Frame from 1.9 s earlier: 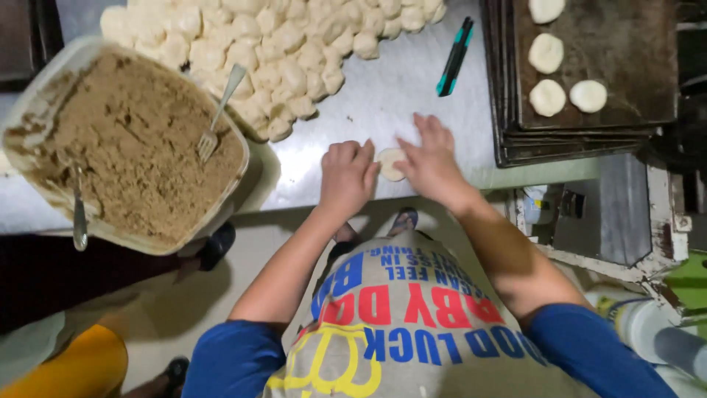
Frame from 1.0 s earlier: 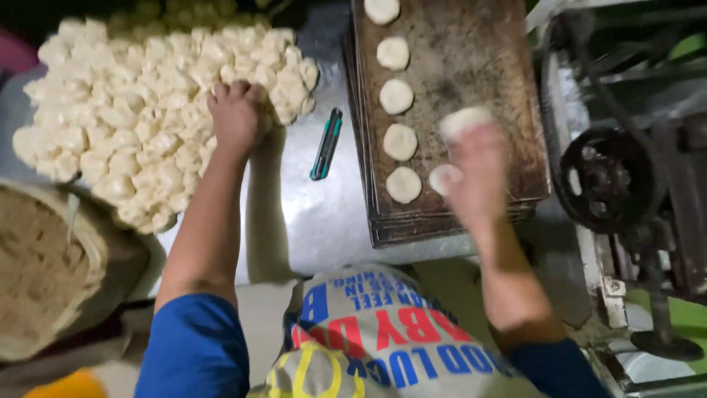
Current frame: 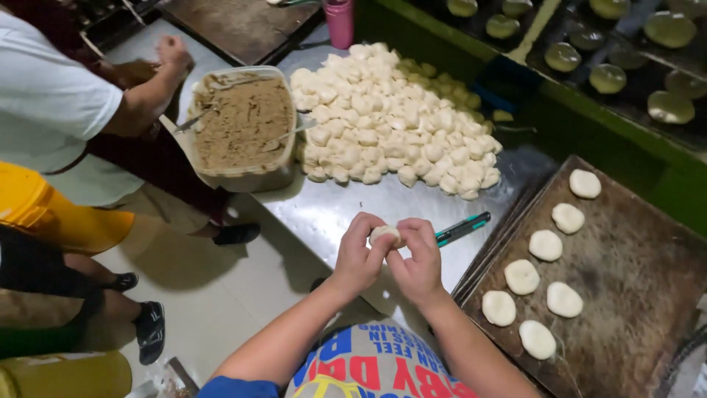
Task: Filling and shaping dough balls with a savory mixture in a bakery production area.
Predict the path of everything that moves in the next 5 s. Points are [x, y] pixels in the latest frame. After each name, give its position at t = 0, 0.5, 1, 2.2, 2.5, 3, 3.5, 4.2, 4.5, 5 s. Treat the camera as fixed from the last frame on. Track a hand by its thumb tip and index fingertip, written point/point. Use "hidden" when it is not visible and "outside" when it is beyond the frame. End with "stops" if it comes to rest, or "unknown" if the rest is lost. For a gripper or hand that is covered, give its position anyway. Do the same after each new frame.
pale dough piece: [384, 235] [420, 236] [403, 240] [240, 165] [254, 159] [317, 179] [362, 237] [375, 260] [381, 264] [374, 263]
left hand: [393, 233]/[386, 230] [426, 238]/[409, 244] [395, 210]/[396, 225] [194, 219]/[192, 208] [191, 200]/[189, 181] [275, 171]/[281, 152] [340, 246]/[352, 222] [348, 255]/[354, 240] [367, 259]/[373, 255] [372, 209]/[370, 207]
right hand: [391, 242]/[391, 237] [470, 223]/[440, 243] [398, 255]/[399, 243] [209, 165]/[220, 167] [216, 135]/[219, 139] [300, 172]/[303, 159] [359, 255]/[362, 222] [381, 273]/[390, 263] [370, 259]/[375, 257] [367, 254]/[376, 252]

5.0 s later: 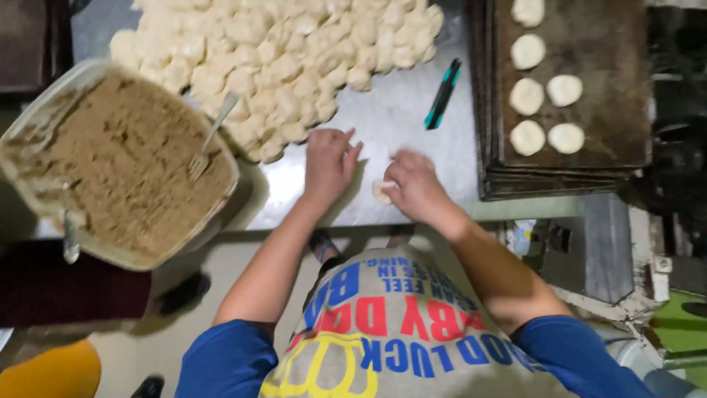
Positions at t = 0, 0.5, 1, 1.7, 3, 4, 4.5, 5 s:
pale dough piece: [383, 190] outside [567, 48] stops
pale dough piece: hidden hidden [390, 77] [366, 182] [189, 199] [355, 165] [378, 184] [374, 181]
left hand: [360, 146]/[354, 146] [371, 67]/[368, 54] [402, 68]/[397, 62] [359, 197]/[361, 197] [215, 303]/[191, 285] [345, 190]/[335, 173] [375, 200]/[371, 173] [377, 200]/[370, 174]
right hand: [382, 189]/[388, 180] outside [561, 84]/[551, 70] [379, 190]/[374, 189] [134, 233]/[150, 227] [355, 171]/[355, 158] [391, 179]/[387, 172] [384, 190]/[381, 176]

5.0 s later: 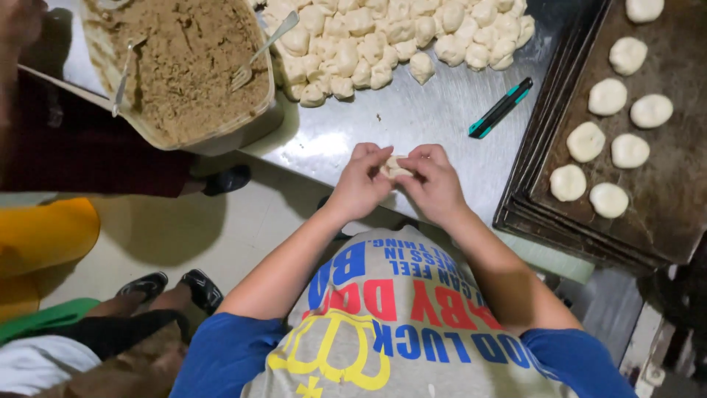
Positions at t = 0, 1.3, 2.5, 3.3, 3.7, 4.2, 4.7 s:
pale dough piece: [395, 167] [398, 171] [666, 70] stops
pale dough piece: [421, 67] [421, 67] [436, 108] [353, 156] [235, 191] [210, 101] [151, 141]
left hand: [388, 181]/[392, 154] [382, 190]/[392, 167] [441, 103]/[439, 105] [313, 122]/[313, 121] [241, 204]/[212, 158] [222, 200]/[201, 182] [188, 201]/[184, 192]
right hand: [398, 175]/[401, 160] [376, 195]/[403, 170] [561, 114]/[556, 113] [368, 153]/[364, 144] [259, 165]/[256, 166] [211, 110]/[224, 105] [158, 140]/[175, 145]

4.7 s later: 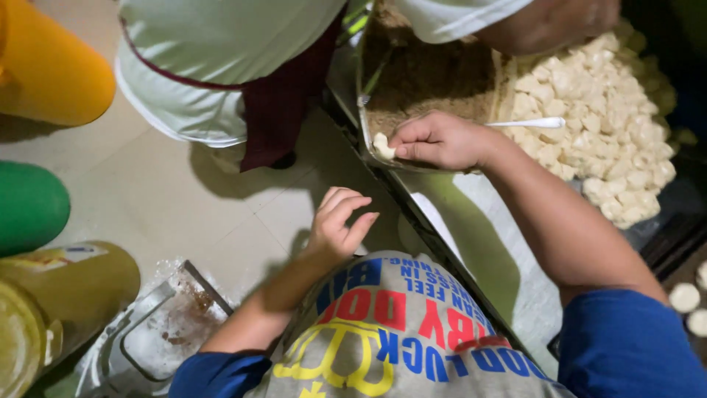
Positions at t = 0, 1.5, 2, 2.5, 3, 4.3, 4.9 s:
pale dough piece: [384, 146] [535, 265] [529, 278] [500, 272] [501, 270] outside outside
left hand: [373, 213]/[370, 200] [565, 286]/[563, 275] [540, 300]/[561, 283] [519, 291]/[526, 271] [523, 274]/[525, 272] [616, 299]/[617, 277] [628, 192]/[628, 186]
right hand: [394, 151]/[399, 160] [566, 271]/[571, 264] [563, 313]/[578, 294] [527, 292]/[533, 288] [526, 283]/[528, 279] outside outside

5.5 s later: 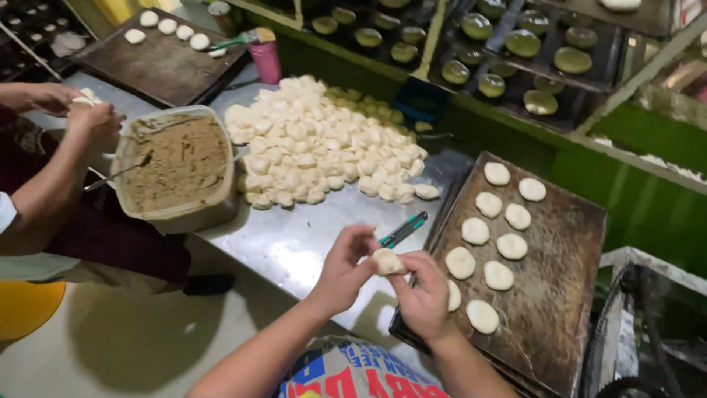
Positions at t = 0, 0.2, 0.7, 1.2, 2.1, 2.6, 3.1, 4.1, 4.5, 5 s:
pale dough piece: [387, 262] [339, 269] [300, 261] [268, 261] [311, 280] [249, 268] [143, 233] [80, 183] [227, 218] [311, 265]
left hand: [380, 260]/[374, 232] [342, 270]/[343, 271] [308, 263]/[311, 264] [277, 234]/[288, 259] [301, 249]/[305, 267] [235, 251]/[247, 247] [145, 260]/[103, 213] [125, 210]/[132, 186] [232, 227]/[237, 208] [310, 275]/[310, 252]
right hand: [390, 272]/[393, 264] [344, 279]/[354, 266] [351, 235]/[326, 254] [299, 257]/[302, 262] [332, 271]/[330, 268] [275, 253]/[275, 253] [169, 239]/[170, 228] [124, 189]/[121, 186] [253, 221]/[253, 206] [324, 261]/[327, 253]

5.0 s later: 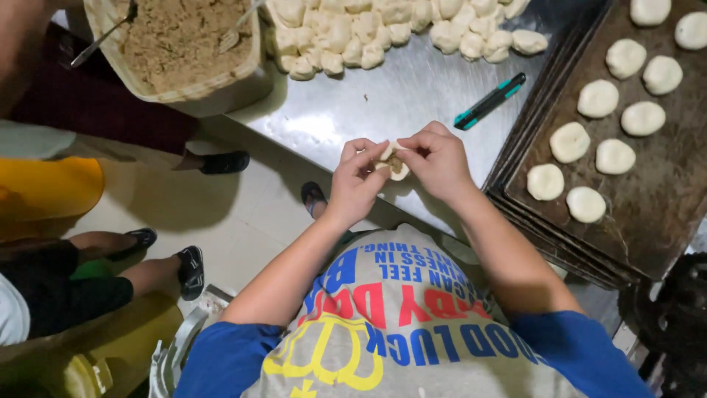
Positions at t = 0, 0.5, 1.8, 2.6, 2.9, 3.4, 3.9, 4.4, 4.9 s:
pale dough piece: [392, 160] [386, 178] [386, 166] [670, 231] [638, 230] [661, 253] hidden hidden hidden
pale dough piece: [529, 42] [529, 42] [529, 42] [529, 42] [534, 75] [544, 144] [356, 146] [216, 142] [167, 92]
left hand: [386, 170]/[385, 142] [392, 186]/[395, 171] [376, 169]/[383, 153] [460, 120]/[463, 103] [509, 56]/[513, 52] [545, 148]/[559, 136] [319, 129]/[335, 137] [204, 184]/[142, 126] [171, 180]/[149, 157]
right hand: [399, 151]/[402, 141] [396, 179]/[398, 172] [392, 171]/[399, 158] [598, 256]/[656, 235] [571, 254]/[615, 226] [555, 154]/[566, 129] [352, 165]/[351, 166] [180, 131]/[183, 127] [141, 92]/[155, 95]

